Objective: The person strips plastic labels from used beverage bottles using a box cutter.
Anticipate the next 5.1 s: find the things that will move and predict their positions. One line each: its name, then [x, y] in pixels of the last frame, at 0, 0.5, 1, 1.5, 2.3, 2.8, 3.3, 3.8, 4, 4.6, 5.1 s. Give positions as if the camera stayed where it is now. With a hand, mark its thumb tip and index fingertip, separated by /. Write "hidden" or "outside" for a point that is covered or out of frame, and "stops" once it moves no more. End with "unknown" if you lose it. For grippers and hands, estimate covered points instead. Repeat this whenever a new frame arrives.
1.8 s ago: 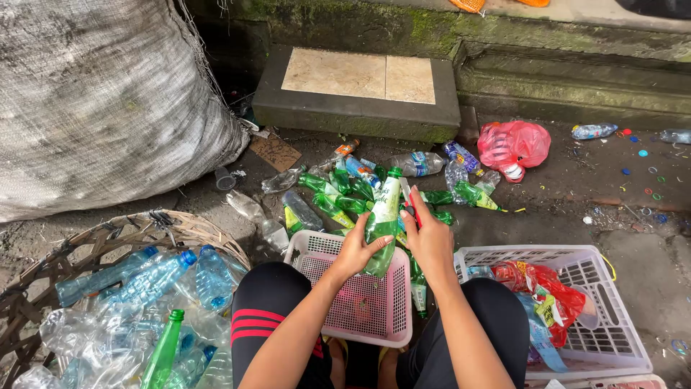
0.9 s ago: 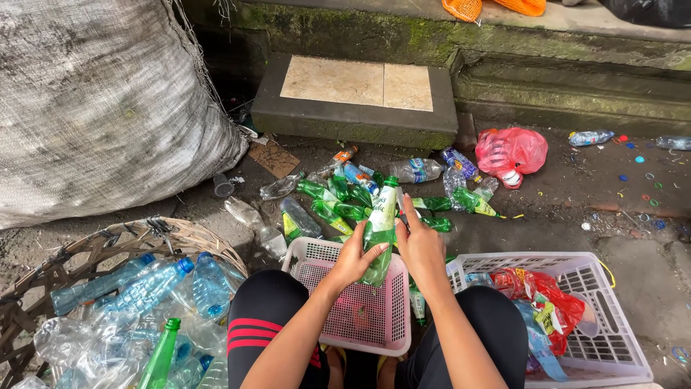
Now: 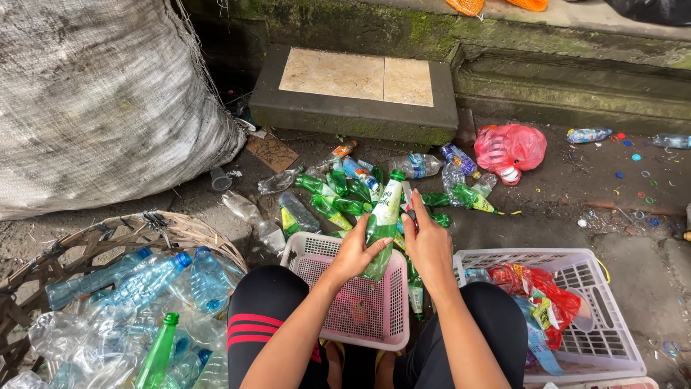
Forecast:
green plastic bottle: [383, 226] [382, 225] [378, 224] [370, 217] [363, 212] [363, 211] [363, 210] [383, 223] [381, 221] [358, 209] [362, 213]
red box cutter: [410, 210] [410, 210] [402, 210] [391, 216] [381, 231] [382, 233] [391, 234] [415, 212] [414, 210] [387, 233] [391, 235]
left hand: [390, 241]/[376, 215] [390, 240]/[375, 215] [385, 240]/[371, 214] [380, 233]/[363, 207] [376, 231]/[357, 204] [372, 231]/[353, 206] [374, 228]/[356, 205] [388, 246]/[375, 217] [389, 242]/[375, 216] [366, 212]/[361, 202] [360, 221]/[356, 206]
right hand: [406, 216]/[414, 192] [407, 218]/[413, 195] [398, 219]/[403, 193] [388, 225]/[394, 198] [378, 245]/[381, 211] [380, 248]/[382, 217] [390, 245]/[390, 218] [411, 218]/[419, 194] [411, 217]/[420, 193] [385, 243]/[380, 217] [389, 242]/[383, 220]

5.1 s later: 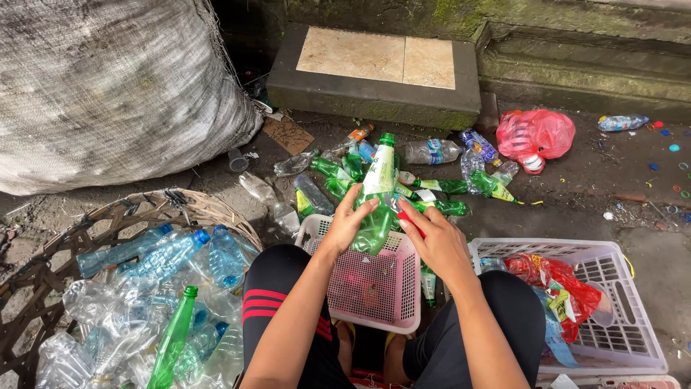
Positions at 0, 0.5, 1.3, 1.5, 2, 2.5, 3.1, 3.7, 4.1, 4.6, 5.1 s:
green plastic bottle: [377, 196] [375, 195] [384, 206] [381, 203] [379, 203] [378, 200] [376, 197] [401, 217] [376, 203] stops
red box cutter: [406, 218] [399, 215] [399, 218] [401, 212] [401, 209] [410, 227] [403, 217] [429, 197] [410, 222] [407, 222] [401, 218]
left hand: [375, 203]/[371, 188] [378, 202]/[373, 189] [390, 211]/[386, 201] [387, 210]/[382, 198] [384, 206]/[379, 196] [377, 202]/[377, 193] [381, 206]/[373, 193] [404, 229]/[396, 210] [377, 211]/[368, 197] stops
right hand: [404, 225]/[399, 203] [398, 221]/[397, 197] [398, 221]/[411, 188] [401, 219]/[395, 194] [402, 211]/[396, 192] [413, 205]/[408, 188] [400, 222]/[398, 193] [431, 195]/[436, 178] [402, 223]/[411, 215] [401, 226]/[409, 216] [397, 220]/[404, 213]

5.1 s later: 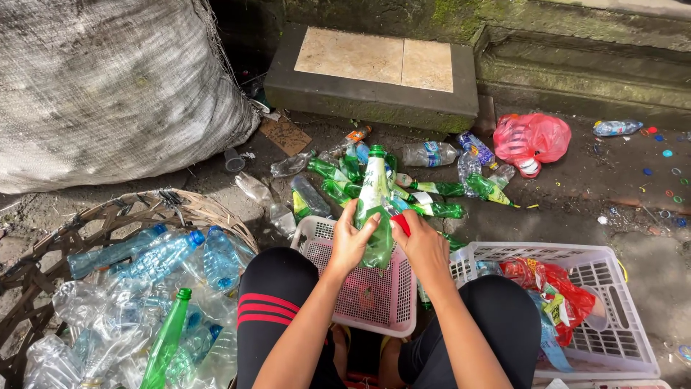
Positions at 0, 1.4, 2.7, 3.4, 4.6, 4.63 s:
green plastic bottle: [375, 207] [374, 206] [365, 206] [365, 213] [380, 226] [379, 226]
left hand: [379, 218]/[369, 203] [378, 213]/[369, 202] [345, 196]/[345, 194] [366, 205]/[360, 194] [385, 221]/[373, 205] [385, 222]/[374, 205]
right hand: [396, 224]/[403, 217] [394, 218]/[396, 198] [385, 226]/[386, 197] [381, 223]/[384, 194] [387, 218]/[396, 209] [389, 217]/[396, 210]

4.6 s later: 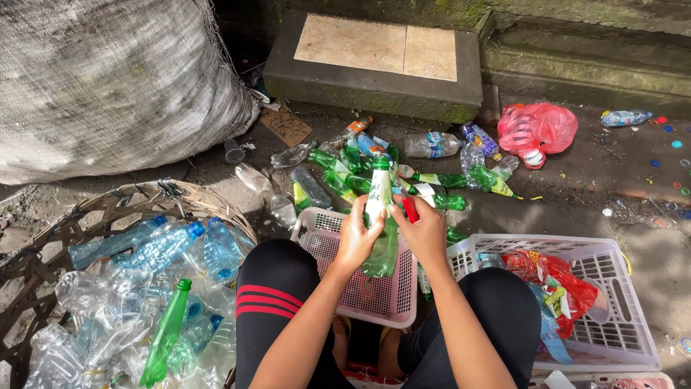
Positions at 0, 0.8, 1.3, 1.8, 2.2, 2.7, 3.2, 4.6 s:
green plastic bottle: [380, 219] [385, 228] [382, 217] [381, 225] [379, 225] [380, 225] [379, 226] [379, 234]
red box cutter: [409, 209] [422, 205] [414, 211] [402, 212] [431, 207] [411, 212] stops
right hand: [390, 210]/[397, 203] [408, 212]/[409, 214] [390, 214]/[397, 203] [394, 216]/[405, 211] [409, 207]/[408, 208] [393, 211]/[401, 212] [397, 211]/[402, 201] [400, 219]/[404, 224]

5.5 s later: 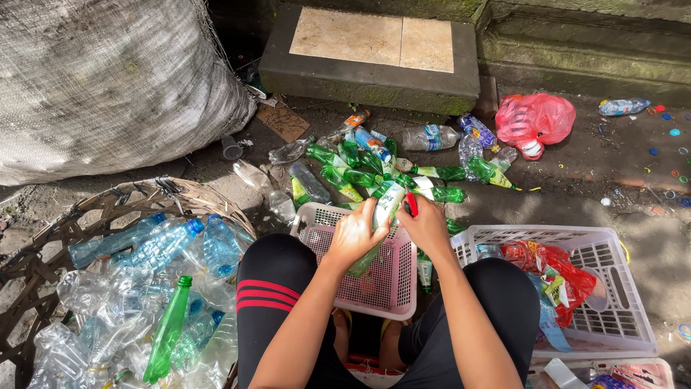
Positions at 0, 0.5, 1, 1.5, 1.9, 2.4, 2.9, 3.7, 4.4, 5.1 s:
red box cutter: [411, 204] [420, 203] [417, 201] [413, 200] [421, 202] [413, 202] [422, 202] [407, 206] [430, 204] [412, 206]
white and green bottle label: hidden hidden hidden hidden hidden hidden hidden [377, 186] [395, 190] [394, 203]
left hand: [386, 222]/[377, 205] [388, 218]/[378, 209] [385, 219]/[375, 205] [385, 219]/[376, 203] [387, 220]/[376, 206] [383, 210]/[372, 199] [389, 214]/[380, 205] [382, 204]/[372, 198] [375, 200]/[381, 197] [400, 213]/[388, 201]
right hand: [397, 212]/[404, 214] [401, 207]/[400, 210] [398, 202]/[401, 201] [402, 204]/[404, 207] [404, 203]/[404, 202] [393, 204]/[398, 207] [404, 205]/[407, 209] [389, 202]/[398, 212] [406, 199]/[408, 202] [396, 203]/[405, 209]

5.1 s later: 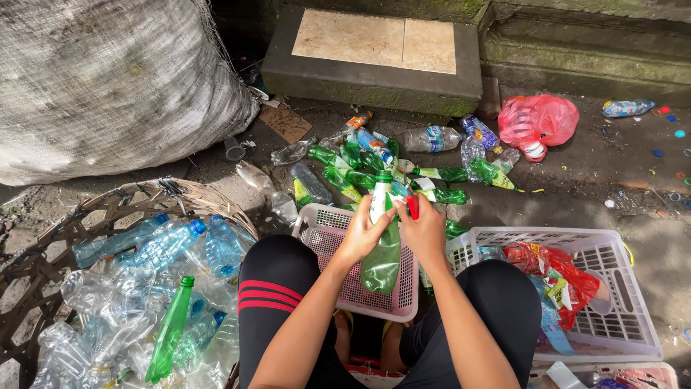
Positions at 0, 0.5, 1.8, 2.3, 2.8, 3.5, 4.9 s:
red box cutter: [412, 206] [528, 200] [397, 224] [399, 226] [399, 225] stops
white and green bottle label: [395, 203] [505, 196] [548, 287] stops
left hand: [401, 213]/[389, 202] [371, 204]/[386, 213] [374, 206]/[375, 199] [376, 209]/[377, 200] [377, 209]/[378, 201] [378, 206]/[377, 202] [379, 209]/[377, 208]
right hand: [397, 203]/[406, 209] [503, 197]/[514, 196] [392, 226]/[406, 202] [394, 230]/[410, 207] [396, 228]/[409, 205] [395, 218]/[404, 195] [396, 220]/[411, 191]

